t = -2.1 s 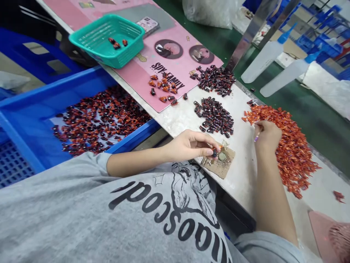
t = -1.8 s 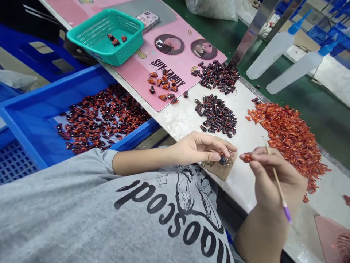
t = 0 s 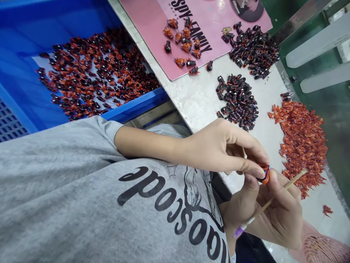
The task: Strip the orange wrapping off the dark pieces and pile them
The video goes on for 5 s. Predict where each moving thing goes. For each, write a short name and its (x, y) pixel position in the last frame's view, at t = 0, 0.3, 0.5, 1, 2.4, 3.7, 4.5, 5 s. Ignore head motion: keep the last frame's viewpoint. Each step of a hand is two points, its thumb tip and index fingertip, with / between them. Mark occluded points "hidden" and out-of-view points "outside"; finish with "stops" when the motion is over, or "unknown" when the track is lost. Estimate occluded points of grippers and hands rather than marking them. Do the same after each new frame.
wooden stick with purple end: (264, 200) (260, 198) (263, 196) (270, 190) (273, 188) (277, 204) (262, 195) (260, 192)
small dark plastic piece: (263, 175) (250, 173) (250, 174) (254, 158) (194, 51) hidden hidden hidden
small orange plastic piece: (266, 178) (252, 176) (251, 177) (258, 159) (199, 54) hidden hidden hidden
left hand: (268, 178)/(268, 175) (250, 174)/(250, 185) (252, 180)/(248, 182) (268, 165)/(252, 152) (199, 58)/(199, 55) unknown

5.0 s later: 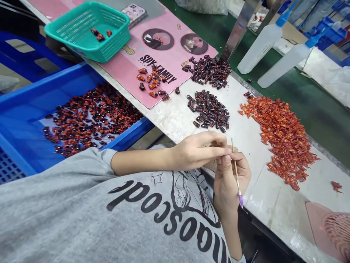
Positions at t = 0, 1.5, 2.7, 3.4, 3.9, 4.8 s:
wooden stick with purple end: (236, 174) (247, 176) (245, 169) (256, 182) (245, 191) (241, 185)
joined dark and orange piece: hidden (219, 143) (208, 151) (214, 153) (213, 153) (215, 151)
left hand: (220, 156)/(231, 156) (218, 142)/(230, 139) (216, 146)/(216, 144) (217, 154)/(217, 150) (219, 154)/(217, 152) (216, 156)/(221, 151)
right hand: (224, 153)/(224, 157) (240, 152)/(237, 148) (228, 153)/(222, 156) (244, 164)/(235, 163) (225, 167)/(220, 161) (237, 165)/(238, 152)

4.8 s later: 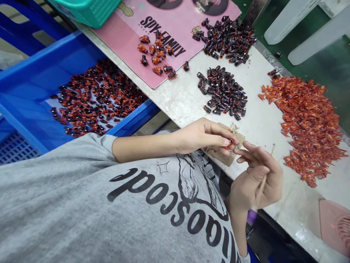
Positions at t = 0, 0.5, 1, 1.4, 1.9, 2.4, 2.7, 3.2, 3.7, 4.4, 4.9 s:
wooden stick with purple end: (261, 186) (239, 164) (247, 166) (259, 163) (266, 162) (268, 163) (276, 170) (280, 170) (279, 172) (322, 195) hidden
joined dark and orange piece: (231, 143) (227, 141) (225, 142) (237, 148) (235, 152) (240, 150) (245, 155) (249, 157) (249, 156) (289, 161) (268, 215)
left hand: (232, 149)/(239, 144) (225, 145)/(232, 144) (228, 143)/(235, 143) (235, 149)/(246, 147) (251, 155)/(242, 146) (236, 155)/(244, 155) (237, 160)/(246, 158) (242, 161)/(247, 162) (242, 159)/(249, 159) (297, 172)/(298, 169) (264, 239)/(263, 222)
right hand: (258, 162)/(261, 147) (219, 147)/(233, 131) (228, 150)/(233, 139) (242, 143)/(242, 141) (232, 151)/(242, 148) (240, 146)/(246, 146) (244, 151)/(247, 150) (248, 149)/(251, 152) (246, 148)/(250, 151) (289, 146)/(295, 156) (275, 203)/(268, 222)

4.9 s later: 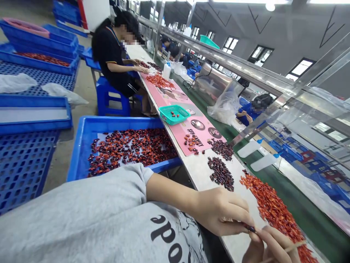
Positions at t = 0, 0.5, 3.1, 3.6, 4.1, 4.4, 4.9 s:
wooden stick with purple end: (282, 253) (278, 239) hidden hidden (267, 253) (238, 238) (236, 241)
joined dark and orange piece: (250, 228) (250, 220) (228, 169) hidden hidden hidden hidden
left hand: (250, 237)/(249, 236) (251, 226)/(251, 225) (232, 168)/(228, 166) (202, 139)/(200, 140) (209, 180)/(211, 179) (206, 180)/(206, 181) (214, 178)/(211, 182)
right hand: (252, 226)/(250, 230) (254, 214)/(251, 220) unknown

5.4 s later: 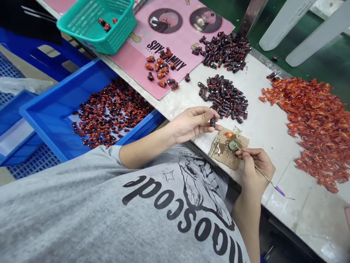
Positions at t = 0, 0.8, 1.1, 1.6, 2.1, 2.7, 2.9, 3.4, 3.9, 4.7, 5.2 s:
wooden stick with purple end: (261, 172) (263, 172) (254, 179) (266, 197) (277, 200) (259, 214) (277, 209) (250, 179) (256, 195) (260, 188) (256, 187)
small dark plastic piece: (213, 122) (222, 137) (224, 141) (221, 156) (229, 156) (227, 155) (229, 157) (224, 151) stops
left hand: (217, 111)/(217, 118) (229, 137)/(230, 130) (232, 141)/(232, 133) (228, 161)/(233, 151) (237, 159)/(237, 149) (231, 165)/(231, 152) (233, 167)/(233, 153) (232, 154)/(229, 144) (231, 154)/(228, 145) (229, 158)/(230, 148) (228, 158)/(230, 147)
right hand: (244, 151)/(242, 152) (248, 150)/(249, 150) (235, 154)/(236, 150) (232, 169)/(232, 170) (253, 172)/(253, 171) (235, 175)/(232, 178) (246, 175)/(245, 179) (241, 159)/(239, 160) (231, 167)/(236, 170) (239, 159)/(242, 165) (234, 160)/(239, 164)

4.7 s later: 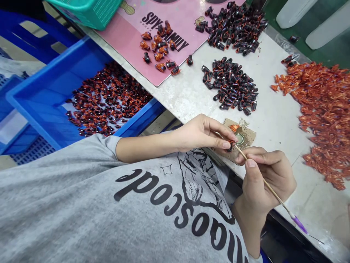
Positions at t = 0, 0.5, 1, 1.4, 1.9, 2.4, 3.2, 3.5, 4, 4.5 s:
wooden stick with purple end: (271, 188) (265, 186) (333, 175) (303, 133) (349, 230) (273, 208) (279, 232) (276, 242) (281, 232) outside
small dark plastic piece: (230, 147) (228, 146) (228, 142) (231, 129) (266, 172) (240, 171) (262, 199) (260, 203) (262, 195) (256, 232)
small orange plastic piece: hidden hidden hidden hidden (307, 183) (254, 172) (265, 203) (262, 210) (264, 203) (252, 229)
left hand: (236, 154)/(237, 142) (235, 154)/(237, 142) (235, 145)/(233, 135) (242, 129)/(234, 123) (283, 184)/(270, 160) (250, 172)/(247, 160) (286, 226)/(264, 187) (272, 218)/(262, 202) (281, 225)/(261, 189) outside/(240, 218)
right hand: (247, 156)/(250, 162) (241, 156)/(247, 161) (340, 141)/(323, 140) (306, 118)/(300, 118) (304, 183)/(314, 172) (247, 167)/(253, 173) (238, 187)/(263, 189) (246, 192)/(261, 205) (248, 186)/(267, 194) (235, 215)/(263, 215)

